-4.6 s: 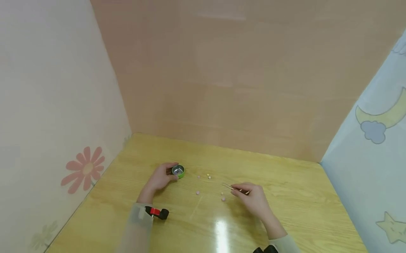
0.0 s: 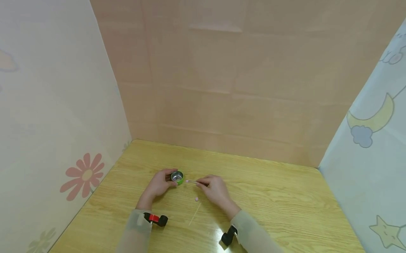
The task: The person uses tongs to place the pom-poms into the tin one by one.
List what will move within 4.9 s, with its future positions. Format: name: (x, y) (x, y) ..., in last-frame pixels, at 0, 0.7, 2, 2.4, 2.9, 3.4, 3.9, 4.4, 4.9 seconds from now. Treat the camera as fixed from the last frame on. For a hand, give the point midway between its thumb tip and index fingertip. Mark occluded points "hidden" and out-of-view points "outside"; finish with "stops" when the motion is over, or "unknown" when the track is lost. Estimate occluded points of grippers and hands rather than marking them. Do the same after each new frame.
small metal tongs: (198, 182) (189, 180) (189, 179) (190, 180) (202, 180) (220, 186) (233, 195) (232, 198) (232, 199)
large pink pom-pom: (187, 181) (178, 177) hidden hidden hidden hidden hidden hidden hidden
right hand: (198, 185) (190, 184) (191, 183) (191, 183) (202, 184) (220, 190) (233, 199) (233, 202) (233, 203)

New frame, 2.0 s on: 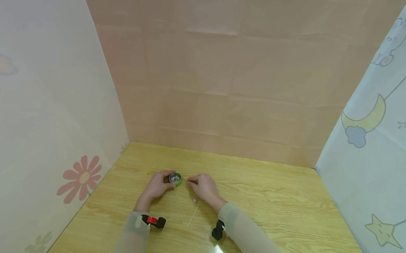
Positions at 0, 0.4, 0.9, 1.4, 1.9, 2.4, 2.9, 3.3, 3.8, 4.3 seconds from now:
small metal tongs: (187, 181) (188, 182) (201, 181) (218, 187) (231, 196) (230, 199) (230, 200) (230, 200) (229, 196) (227, 192)
small pale yellow pom-pom: (219, 200) (219, 200) (219, 200) (219, 200) (219, 200) (219, 200) (219, 200) (219, 200) (218, 196) (216, 191)
right hand: (189, 184) (189, 185) (200, 185) (219, 191) (231, 200) (231, 203) (231, 204) (231, 204) (231, 200) (228, 196)

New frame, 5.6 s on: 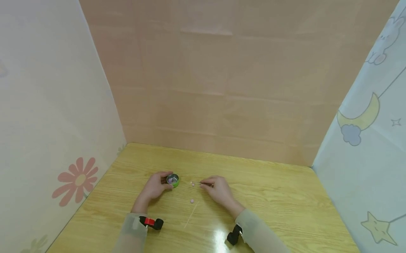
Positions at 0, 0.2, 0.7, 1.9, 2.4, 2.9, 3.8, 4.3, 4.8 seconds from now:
small metal tongs: (202, 184) (196, 184) (187, 180) (185, 181) (187, 182) (199, 180) (209, 187) (205, 197) (203, 200)
small pale yellow pom-pom: (191, 183) (185, 184) (176, 178) hidden hidden hidden hidden hidden hidden
right hand: (203, 187) (197, 187) (188, 183) (187, 186) (190, 186) (199, 183) (209, 190) (206, 201) (204, 204)

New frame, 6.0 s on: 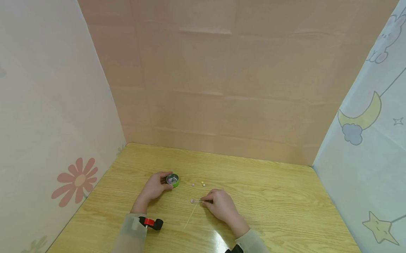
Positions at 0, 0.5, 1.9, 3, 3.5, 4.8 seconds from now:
small metal tongs: (202, 201) (202, 201) (195, 188) (183, 179) (184, 179) (206, 178)
large pink pom-pom: (192, 200) (192, 200) (184, 186) (173, 179) hidden hidden
right hand: (204, 205) (203, 204) (196, 191) (185, 182) (186, 183) (206, 181)

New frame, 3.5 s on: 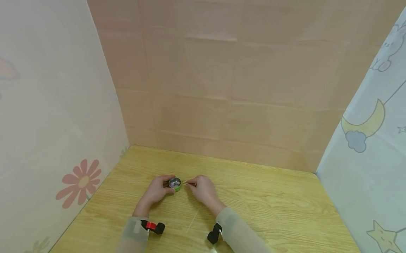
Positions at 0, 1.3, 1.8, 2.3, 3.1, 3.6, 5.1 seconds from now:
small metal tongs: (187, 183) (208, 181) (217, 188) (216, 190) (216, 192) (215, 192) (207, 189)
small white pom-pom: (206, 189) (206, 189) (206, 189) (206, 189) (206, 189) (207, 189) (197, 187)
right hand: (188, 186) (208, 185) (218, 191) (218, 194) (217, 195) (217, 196) (209, 192)

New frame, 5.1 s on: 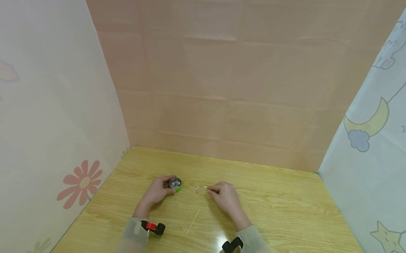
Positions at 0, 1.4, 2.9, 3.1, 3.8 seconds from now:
small metal tongs: (208, 189) (186, 186) (188, 186) (189, 186) (211, 183)
small white pom-pom: (198, 188) (176, 184) hidden hidden hidden
right hand: (210, 193) (187, 190) (189, 189) (191, 190) (212, 186)

